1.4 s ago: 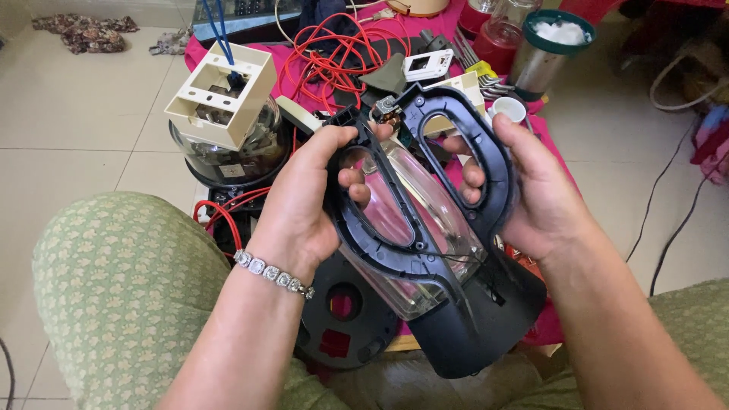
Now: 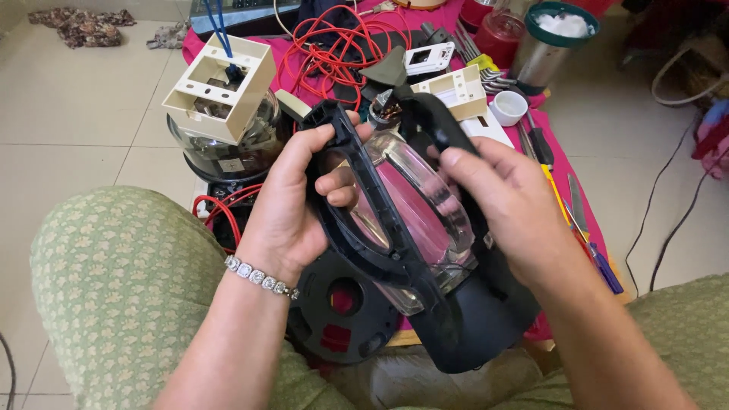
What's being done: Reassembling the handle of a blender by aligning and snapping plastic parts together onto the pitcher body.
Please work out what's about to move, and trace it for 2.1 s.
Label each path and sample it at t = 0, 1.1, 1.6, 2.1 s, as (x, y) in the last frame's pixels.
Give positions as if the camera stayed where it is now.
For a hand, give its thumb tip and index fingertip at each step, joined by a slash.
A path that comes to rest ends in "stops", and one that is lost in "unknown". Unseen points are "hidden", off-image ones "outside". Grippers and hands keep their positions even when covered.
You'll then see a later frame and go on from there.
black plastic handle cover: (465, 159) (470, 142) (430, 143) (459, 122)
left hand: (323, 130)/(351, 115) (340, 122)/(357, 135) (345, 112)/(380, 119) (343, 113)/(368, 105)
right hand: (454, 156)/(433, 158) (471, 134)/(436, 135) (430, 176)/(427, 149) (480, 138)/(457, 159)

